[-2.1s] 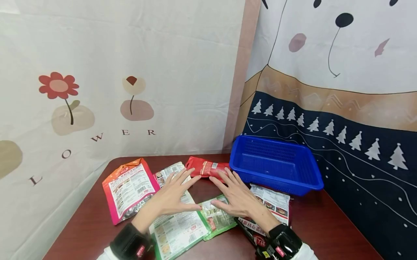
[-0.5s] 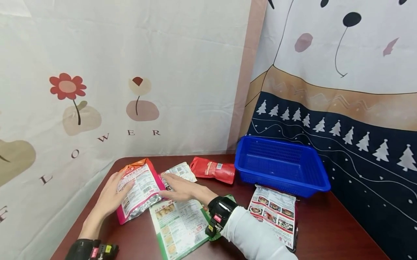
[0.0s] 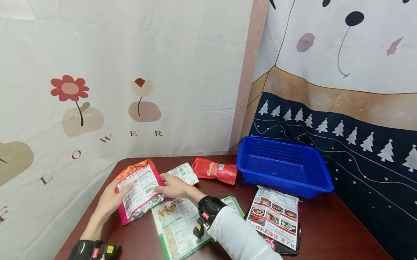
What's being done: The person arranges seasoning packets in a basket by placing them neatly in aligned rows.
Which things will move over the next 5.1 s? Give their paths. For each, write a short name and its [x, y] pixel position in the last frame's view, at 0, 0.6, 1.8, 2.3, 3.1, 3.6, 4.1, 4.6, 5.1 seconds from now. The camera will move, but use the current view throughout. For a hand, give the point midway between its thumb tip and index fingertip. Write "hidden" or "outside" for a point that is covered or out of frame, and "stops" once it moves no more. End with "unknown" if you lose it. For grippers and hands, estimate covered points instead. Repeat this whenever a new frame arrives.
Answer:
orange-red seasoning packet: [139, 191] [139, 191] [144, 175] [156, 162] [203, 147] [210, 145] [208, 145] [217, 177] [216, 197]
left hand: [124, 183] [128, 187] [132, 181] [147, 171] [194, 159] [201, 159] [198, 156] [208, 170] [221, 191]
right hand: [156, 183] [149, 190] [162, 176] [177, 167] [225, 157] [233, 158] [235, 158] [239, 149] [235, 152]

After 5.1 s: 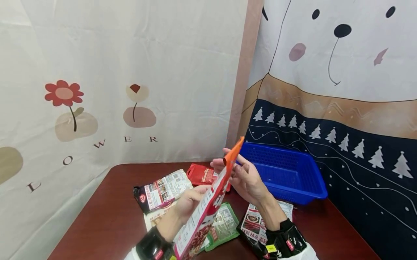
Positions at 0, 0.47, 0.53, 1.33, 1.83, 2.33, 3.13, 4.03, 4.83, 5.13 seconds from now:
orange-red seasoning packet: [210, 202] [210, 205] [210, 204] [224, 168] [224, 164] [223, 164] [218, 172] [219, 171] [275, 148] [283, 145]
left hand: [215, 196] [219, 199] [219, 198] [200, 171] [212, 183] [210, 182] [203, 189] [203, 186] [225, 175] [242, 178]
right hand: [229, 157] [231, 163] [231, 163] [252, 147] [253, 148] [251, 149] [244, 162] [239, 159] [298, 139] [313, 137]

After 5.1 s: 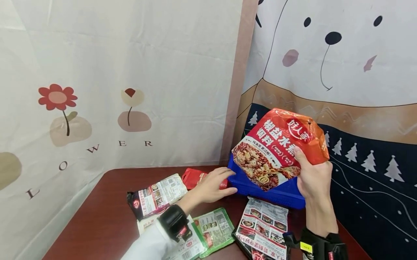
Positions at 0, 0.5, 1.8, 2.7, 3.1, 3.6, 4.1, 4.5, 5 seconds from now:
orange-red seasoning packet: [277, 149] [279, 148] [297, 154] [294, 162] [294, 165] [290, 166] stops
blue plastic basket: [274, 191] [275, 189] [267, 180] stops
left hand: [237, 183] [249, 186] [248, 201] stops
right hand: [306, 140] [307, 141] [317, 149] [312, 158] [311, 161] [306, 163] [302, 160] [308, 152] [306, 146]

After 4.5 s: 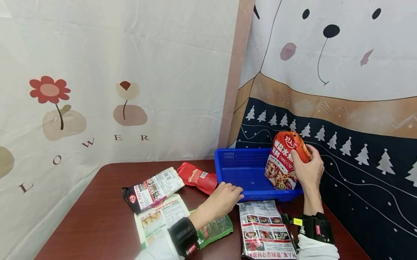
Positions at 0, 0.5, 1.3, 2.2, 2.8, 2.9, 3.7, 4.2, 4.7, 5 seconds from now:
left hand: [244, 197] [244, 197] [246, 194] [192, 172] [143, 167] [138, 168] [137, 180] [162, 184] [165, 186] [166, 186]
right hand: [303, 146] [302, 140] [298, 139] [271, 142] [228, 181] [227, 185] [226, 196] stops

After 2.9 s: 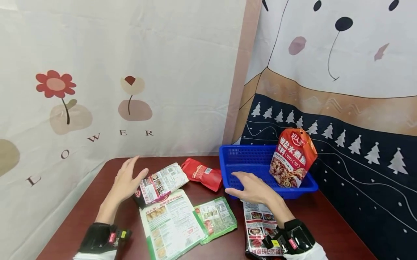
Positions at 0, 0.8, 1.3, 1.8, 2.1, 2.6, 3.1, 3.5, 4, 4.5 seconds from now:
black, purple and white seasoning packet: [159, 183] [159, 183] [159, 183] [159, 182] [159, 181] [159, 181] [159, 176] [167, 168] [182, 160] [185, 160]
left hand: [142, 164] [141, 176] [167, 180] [170, 182] [170, 182] [170, 180] [170, 174] [178, 164] [191, 159] [194, 160]
right hand: [231, 182] [230, 193] stops

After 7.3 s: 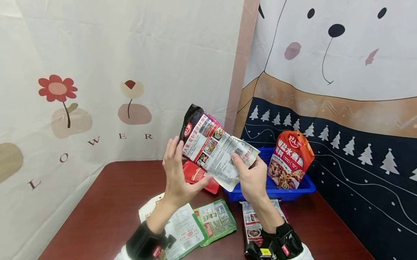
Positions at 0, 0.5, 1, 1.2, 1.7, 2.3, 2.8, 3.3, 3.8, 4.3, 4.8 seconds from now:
black, purple and white seasoning packet: [215, 148] [213, 145] [209, 146] [204, 146] [198, 145] [203, 147] [223, 163] [226, 166] [233, 163] [230, 162] [214, 151]
left hand: [197, 158] [186, 154] [206, 162] [204, 160] [198, 157] [197, 157] [210, 168] [215, 171] [222, 181] [220, 178] [203, 163]
right hand: [235, 152] [237, 151] [231, 154] [226, 155] [219, 159] [228, 155] [235, 151] [237, 152] [244, 149] [243, 148] [238, 150]

